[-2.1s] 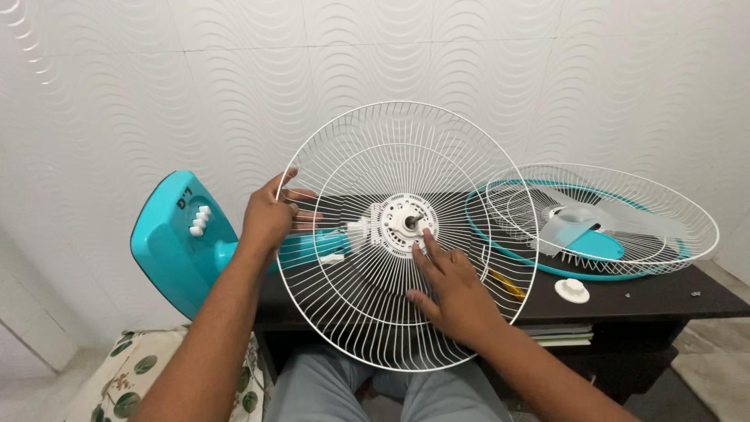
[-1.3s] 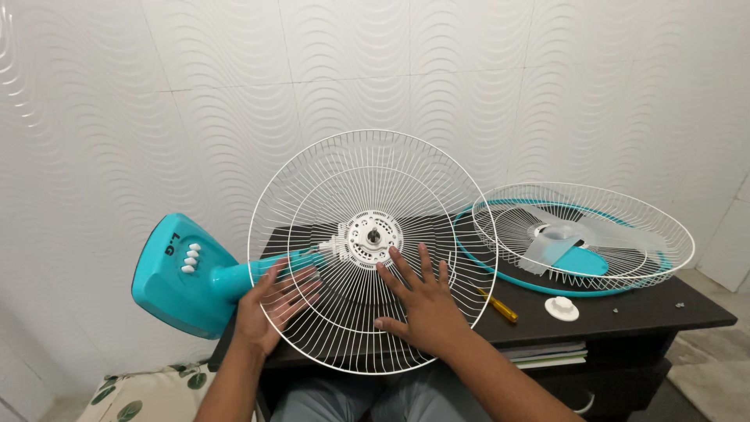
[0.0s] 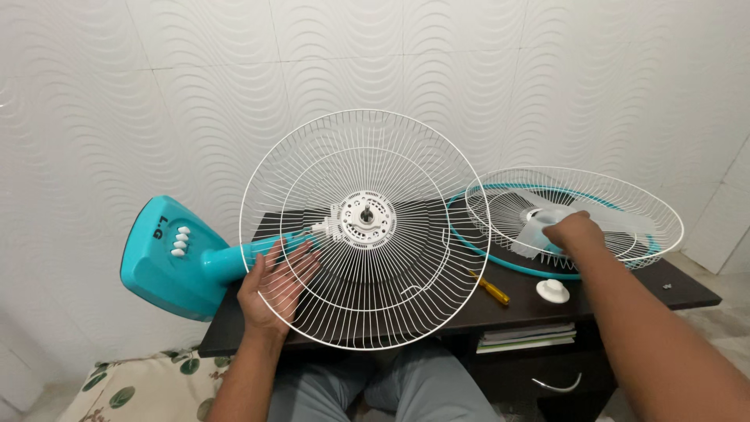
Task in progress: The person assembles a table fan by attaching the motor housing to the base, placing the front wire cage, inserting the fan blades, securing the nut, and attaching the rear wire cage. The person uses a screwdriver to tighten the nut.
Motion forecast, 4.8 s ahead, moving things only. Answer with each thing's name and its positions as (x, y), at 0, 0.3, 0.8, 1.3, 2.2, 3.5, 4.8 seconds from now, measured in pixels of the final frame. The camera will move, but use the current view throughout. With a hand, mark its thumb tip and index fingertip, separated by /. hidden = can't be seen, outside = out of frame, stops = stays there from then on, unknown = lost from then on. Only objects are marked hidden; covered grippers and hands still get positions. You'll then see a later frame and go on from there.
translucent three-blade propeller: (568, 218) (570, 214) (594, 110) (394, 210) (370, 215) (370, 202) (363, 204)
left hand: (257, 253)/(284, 238) (256, 253)/(283, 238) (253, 253)/(282, 238) (253, 253)/(283, 237) (244, 253)/(280, 239) (245, 254)/(278, 239) (224, 261)/(281, 236)
right hand: (548, 231)/(587, 220) (565, 218)/(568, 220) (592, 145)/(594, 149) (409, 222)/(402, 227) (383, 230)/(382, 234) (378, 219)/(398, 224) (383, 204)/(391, 226)

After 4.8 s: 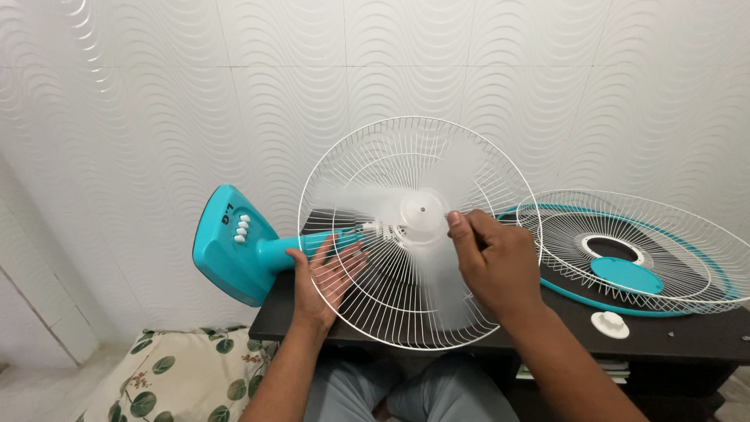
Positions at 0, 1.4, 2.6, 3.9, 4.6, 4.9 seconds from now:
left hand: (286, 249)/(336, 233) (301, 240)/(342, 235) (300, 241)/(339, 237) (302, 243)/(336, 237) (311, 243)/(339, 236) (316, 245)/(342, 237)
right hand: (452, 213)/(454, 236) (615, 332)/(634, 319) (596, 337)/(600, 318) (597, 338)/(615, 326) (599, 336)/(622, 329) (594, 328)/(615, 325)

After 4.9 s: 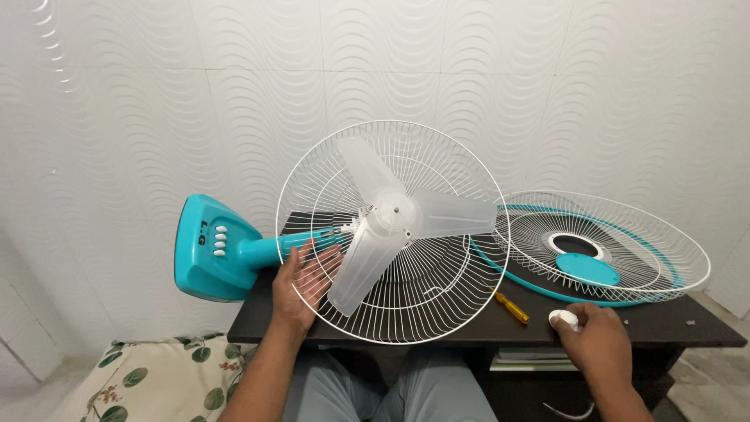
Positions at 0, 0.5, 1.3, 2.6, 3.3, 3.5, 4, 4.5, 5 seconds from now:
white plastic blade nut: (564, 319) (449, 209) (389, 202) (389, 201) (389, 203) (389, 204) (389, 204) (389, 205) (413, 323)
right hand: (554, 316)/(573, 312) (459, 212)/(452, 203) (392, 212)/(390, 195) (393, 210)/(388, 193) (393, 213)/(388, 198) (395, 217)/(386, 199) (390, 217)/(408, 203) (394, 216)/(404, 203) (398, 228)/(393, 210)

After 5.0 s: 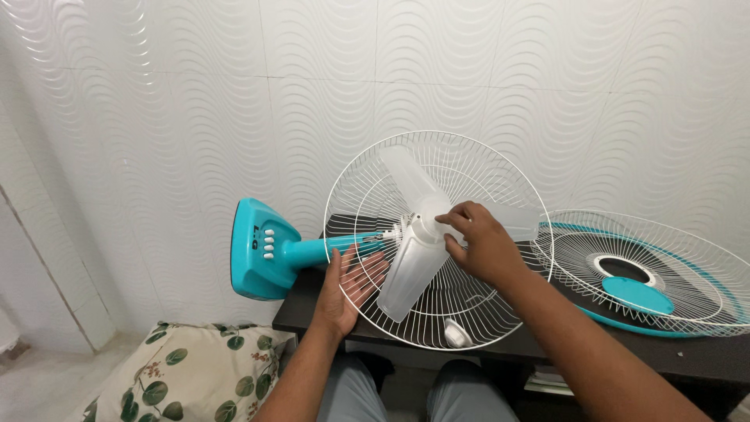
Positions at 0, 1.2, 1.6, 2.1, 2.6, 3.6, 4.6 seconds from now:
white plastic blade nut: (456, 335) (446, 216) (435, 218) stops
right hand: (447, 238)/(443, 220) (437, 226)/(444, 203) (433, 228)/(440, 207) (440, 225)/(441, 205) (439, 224)/(432, 198) (426, 235)/(443, 231) (419, 239)/(440, 227)

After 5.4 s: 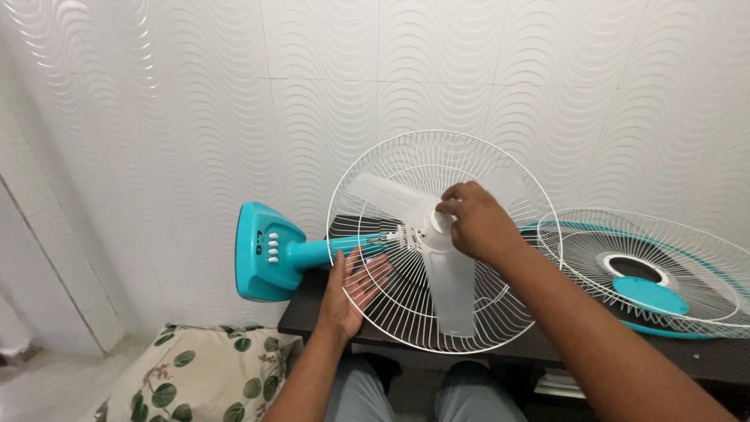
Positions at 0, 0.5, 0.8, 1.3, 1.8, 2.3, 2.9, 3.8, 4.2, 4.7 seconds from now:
right hand: (446, 216)/(439, 207) (443, 226)/(445, 213) (437, 216)/(450, 208) (433, 225)/(443, 216) (429, 211)/(459, 216) (431, 224)/(452, 225) (433, 230)/(449, 207) (430, 216)/(452, 224) (434, 217)/(453, 218) (435, 207)/(455, 226)

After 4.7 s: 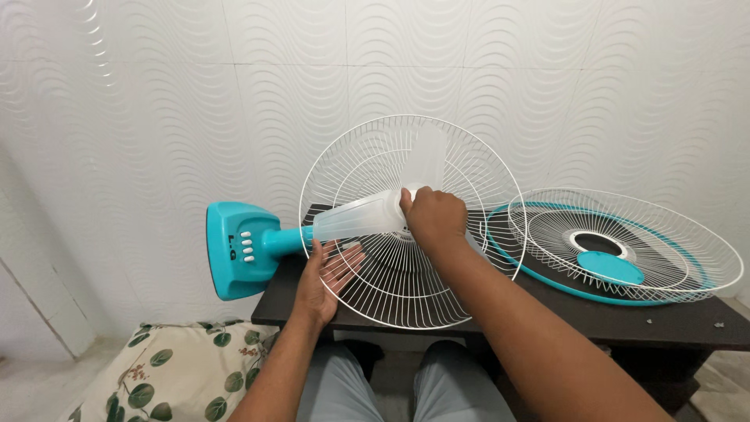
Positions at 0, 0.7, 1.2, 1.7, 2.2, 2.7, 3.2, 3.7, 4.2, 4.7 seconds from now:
white wire rear fan cage: (409, 226) (413, 224) (414, 227) (414, 226) (412, 225) (412, 226) (413, 224) (413, 223) (415, 214) (434, 97)
teal fan base with motor: (248, 247) (248, 247) (248, 247) (248, 247) (248, 247) (248, 247) (248, 247) (248, 247) (236, 237) (267, 233)
white plastic blade nut: hidden hidden hidden hidden hidden hidden (407, 202) (416, 190) stops
left hand: (313, 239)/(338, 239) (317, 240)/(342, 239) (317, 241)/(342, 241) (316, 240)/(341, 241) (313, 239)/(341, 240) (316, 240)/(341, 242) (318, 241)/(342, 242) (312, 241)/(339, 241) (302, 228)/(321, 214) (314, 190)/(335, 166)
right hand: (404, 193)/(425, 210) (402, 194)/(431, 207) (406, 202)/(430, 211) (404, 193)/(432, 205) (407, 194)/(426, 208) (404, 203)/(424, 205) (407, 208)/(425, 199) (467, 217)/(485, 210) (490, 269)/(500, 271) (502, 139)/(570, 110)

